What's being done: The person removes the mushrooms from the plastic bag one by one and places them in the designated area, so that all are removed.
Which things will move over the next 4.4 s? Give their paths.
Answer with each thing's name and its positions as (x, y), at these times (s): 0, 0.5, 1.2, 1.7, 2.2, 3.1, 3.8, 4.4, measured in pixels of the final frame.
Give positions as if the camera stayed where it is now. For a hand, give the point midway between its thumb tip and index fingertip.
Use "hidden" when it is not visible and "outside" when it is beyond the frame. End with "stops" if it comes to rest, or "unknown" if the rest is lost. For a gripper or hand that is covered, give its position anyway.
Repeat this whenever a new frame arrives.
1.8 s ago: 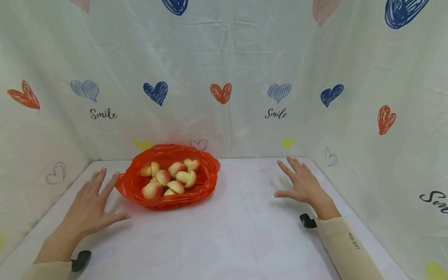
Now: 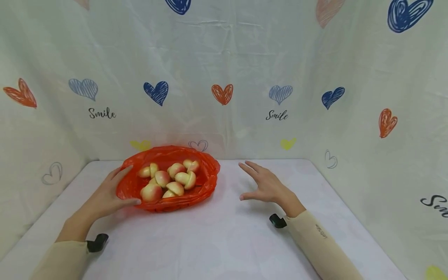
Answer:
right hand: (238, 183) (223, 180) (198, 177) (182, 179) (176, 181) (170, 189) (163, 193) (164, 190)

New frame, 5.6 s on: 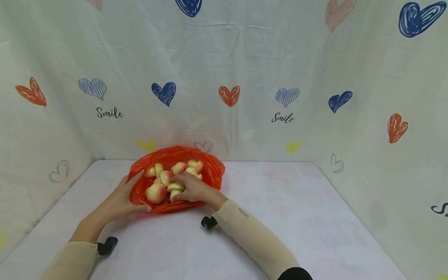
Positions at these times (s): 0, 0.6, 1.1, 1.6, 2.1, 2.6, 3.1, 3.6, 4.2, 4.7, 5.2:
cream mushroom with pink cap: (176, 191) (175, 191) (177, 186) (186, 182) (205, 179) (226, 177) (239, 174) (240, 172) (237, 172) stops
right hand: (166, 192) (165, 193) (168, 186) (177, 181) (197, 179) (219, 178) (233, 175) (234, 172) (230, 173) stops

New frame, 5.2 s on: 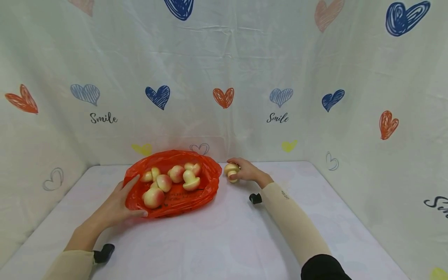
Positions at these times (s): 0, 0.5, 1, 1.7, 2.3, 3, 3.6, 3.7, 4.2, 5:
right hand: (225, 171) (227, 171) (229, 173) (229, 170) (222, 166) (203, 167) (185, 174) (184, 175) (180, 179) (178, 183)

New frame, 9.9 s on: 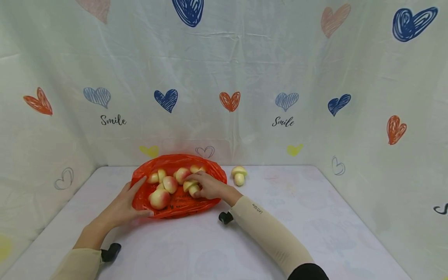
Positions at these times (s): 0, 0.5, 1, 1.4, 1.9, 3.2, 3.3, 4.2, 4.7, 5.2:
cream mushroom with pink cap: (193, 188) (193, 183) (202, 179) (213, 180) (231, 176) (255, 170) (255, 170) (256, 175) stops
right hand: (185, 189) (187, 183) (195, 179) (207, 181) (227, 178) (252, 171) stops

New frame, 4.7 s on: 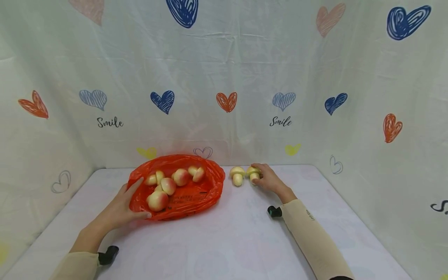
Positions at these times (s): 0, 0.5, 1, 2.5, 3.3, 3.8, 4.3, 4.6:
right hand: (250, 174) (251, 174) (253, 174) (253, 174) (232, 180) (217, 180) (201, 180) (190, 182)

